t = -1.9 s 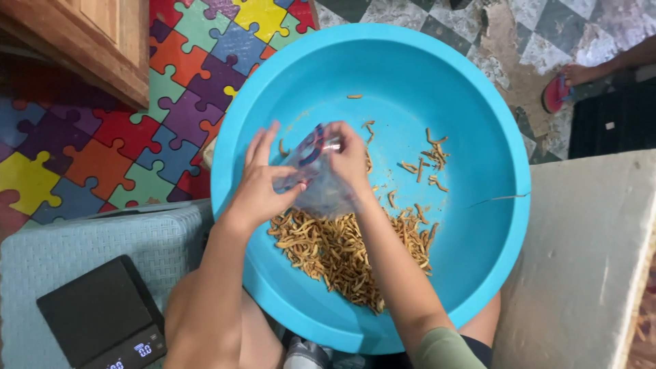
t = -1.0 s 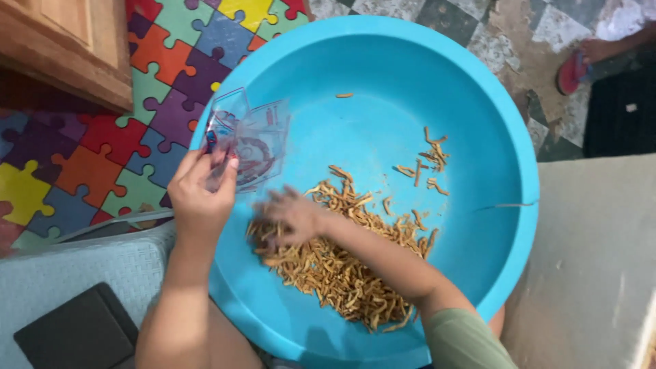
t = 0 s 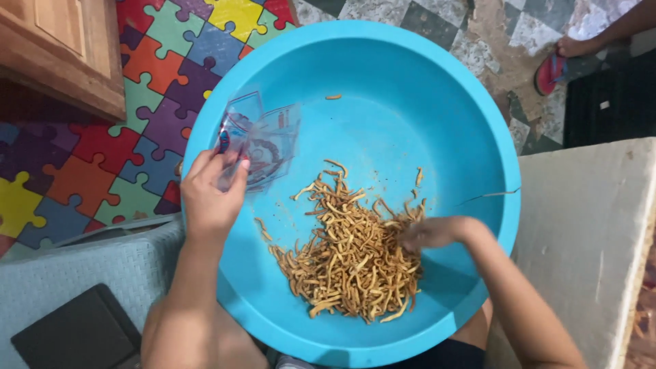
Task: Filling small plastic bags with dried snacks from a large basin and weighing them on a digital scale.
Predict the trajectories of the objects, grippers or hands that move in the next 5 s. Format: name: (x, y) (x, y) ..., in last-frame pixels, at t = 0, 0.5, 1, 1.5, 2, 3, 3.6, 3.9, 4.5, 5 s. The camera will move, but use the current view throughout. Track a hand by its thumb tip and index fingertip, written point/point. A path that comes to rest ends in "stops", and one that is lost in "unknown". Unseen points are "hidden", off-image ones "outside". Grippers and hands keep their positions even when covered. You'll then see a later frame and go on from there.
stack of clear printed plastic bags: (258, 144) (253, 142) (252, 143) (260, 139) (266, 154) (288, 168) stops
small clear plastic bag: hidden hidden hidden hidden hidden (323, 206) (382, 315) outside (354, 316) (337, 314)
pile of dried snack sticks: (353, 254) (350, 268) (339, 255) (347, 260) (353, 273) (361, 275) (369, 303) stops
left hand: (247, 164)/(237, 161) (243, 163)/(234, 160) (243, 165)/(235, 162) (253, 167)/(247, 159) (255, 172)/(250, 169) (338, 204)/(336, 198) (346, 322)/(336, 325) (357, 350)/outside (334, 324)/(358, 303) (302, 321)/(330, 287)
right hand: (402, 237)/(401, 231) (323, 247)/(318, 227) (332, 118)/(332, 101) (268, 248)/(258, 219) (331, 245)/(337, 218) (371, 225)/(376, 195) (416, 296)/(434, 286) outside (370, 340)/(359, 332) (366, 351)/(343, 343)

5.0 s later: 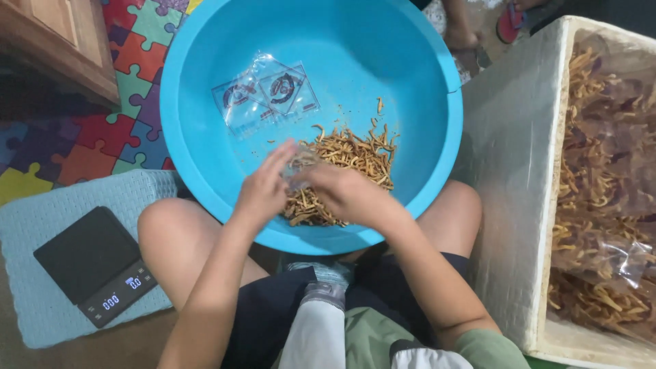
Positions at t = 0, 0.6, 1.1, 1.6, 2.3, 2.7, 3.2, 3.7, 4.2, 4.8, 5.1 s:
small clear plastic bag: (301, 166) (275, 156) (289, 155) (295, 162) (301, 165) (317, 173) (320, 181) (317, 180) (317, 173) stops
left hand: (278, 185)/(297, 151) (254, 165)/(260, 133) (273, 167)/(275, 138) (277, 169)/(282, 144) (284, 177)/(295, 148) (304, 188)/(314, 155) (312, 199)/(310, 170) (318, 197)/(317, 162) (309, 189)/(309, 150) (319, 189)/(315, 149) (317, 189)/(311, 151)
right hand: (323, 182)/(306, 180) (325, 226)/(331, 188) (335, 228)/(329, 196) (354, 228)/(342, 204) (365, 180)/(362, 160) (384, 145)/(379, 123) (335, 154)/(338, 127) (337, 162)/(338, 138) (340, 161)/(341, 142) (319, 167)/(322, 143) (322, 182)/(310, 146)

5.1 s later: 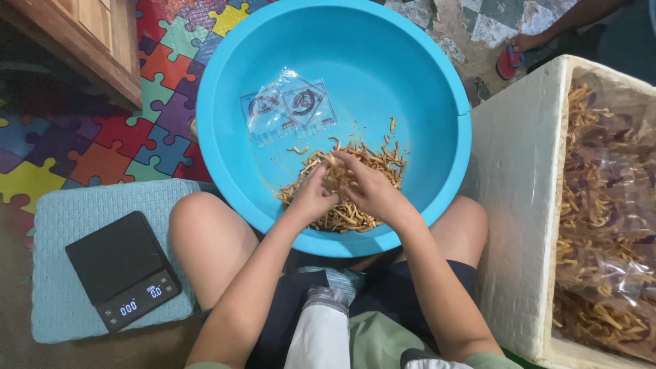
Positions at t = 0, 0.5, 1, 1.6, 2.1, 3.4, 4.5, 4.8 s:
small clear plastic bag: (335, 178) (334, 179) (332, 180) (330, 181) (332, 183) (324, 175) (308, 165) (324, 170)
left hand: (336, 196)/(330, 160) (323, 195)/(325, 158) (322, 190)/(327, 157) (323, 193)/(322, 158) (324, 195)/(326, 158) (309, 190)/(323, 163) (299, 176)/(303, 140) (313, 184)/(322, 150)
right hand: (345, 187)/(337, 153) (360, 177)/(361, 160) (351, 200)/(347, 190) (395, 197)/(385, 193) (360, 183)/(354, 180) (348, 174)/(350, 170) (346, 193)/(354, 198) (383, 163)/(379, 164)

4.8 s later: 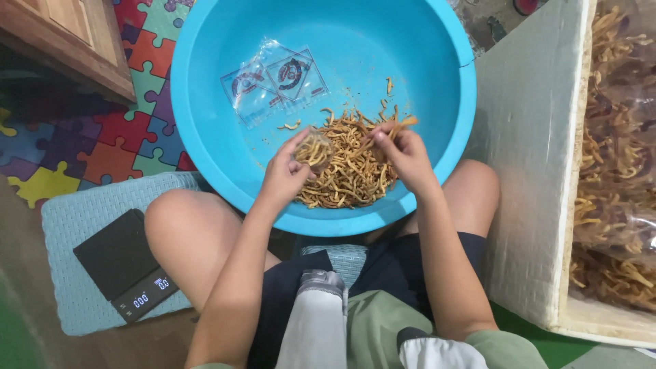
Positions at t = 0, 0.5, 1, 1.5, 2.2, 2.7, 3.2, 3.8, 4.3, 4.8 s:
small clear plastic bag: (313, 151) (326, 159) (324, 161) (320, 161) (321, 168) (308, 166) (274, 142) (249, 142) (259, 135) (259, 135)
small clear plastic bag: hidden hidden hidden hidden hidden hidden hidden hidden (296, 81) (371, 119)
left hand: (303, 167)/(308, 130) (319, 176)/(326, 137) (317, 174)/(324, 137) (307, 174)/(314, 135) (312, 180)/(326, 148) (299, 171)/(313, 145) (248, 131)/(267, 122) (213, 123)/(216, 126) (293, 99)/(287, 93) (351, 129)/(356, 140)
right hand: (374, 135)/(371, 137) (351, 130)/(345, 126) (336, 170)/(336, 166) (350, 143)/(344, 148) (328, 176)/(330, 163) (316, 165)/(320, 168) (374, 153)/(374, 153) (373, 154)/(369, 154) (372, 150)/(365, 153) (396, 117)/(402, 95)

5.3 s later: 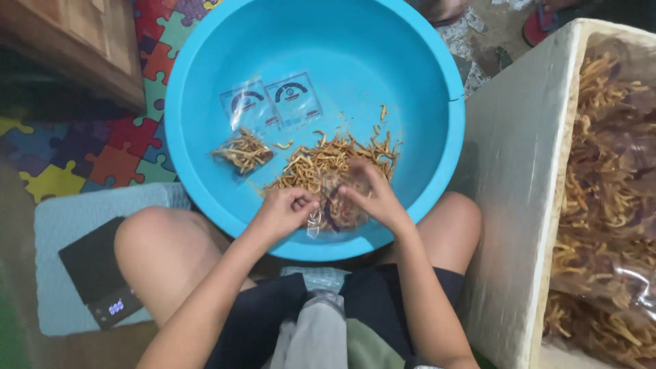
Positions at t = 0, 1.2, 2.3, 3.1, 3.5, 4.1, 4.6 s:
small clear plastic bag: (334, 205) (316, 195) (305, 165) (309, 171) (298, 174) (317, 183) (319, 186)
left hand: (314, 208)/(313, 207) (294, 193)/(306, 172) (278, 177)/(284, 147) (285, 175)/(289, 159) (276, 185)/(284, 159) (305, 197)/(313, 166) (312, 197)/(313, 175)
right hand: (342, 189)/(352, 166) (338, 201)/(339, 189) (327, 223)/(342, 202) (346, 229)/(348, 205) (347, 212)/(346, 196) (319, 172)/(318, 152) (314, 177)/(310, 165)

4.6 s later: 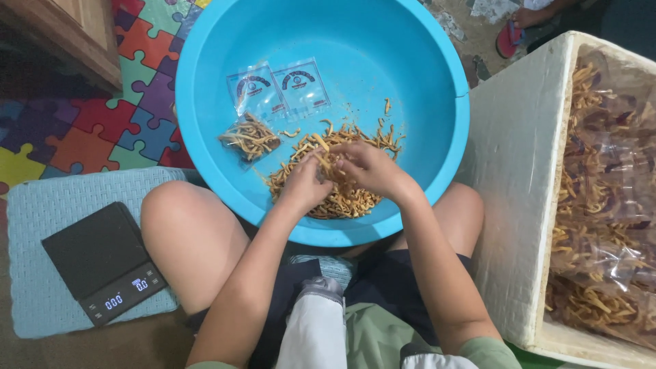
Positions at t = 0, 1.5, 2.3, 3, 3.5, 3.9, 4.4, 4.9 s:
small clear plastic bag: (332, 172) (325, 161) (336, 164) (335, 168) (327, 158) (321, 162) (338, 175) (337, 186)
left hand: (326, 183)/(325, 162) (311, 174)/(310, 140) (323, 181)/(327, 146) (330, 184)/(329, 148) (320, 176)/(324, 138) (312, 173)/(316, 138) (327, 190)/(337, 152) (334, 203)/(346, 163)
right hand: (340, 162)/(332, 150) (330, 213)/(331, 186) (376, 178)/(370, 158) (350, 163)/(346, 149) (329, 206)/(328, 196) (337, 202)/(334, 198) (365, 173)/(367, 159) (342, 187)/(348, 184)

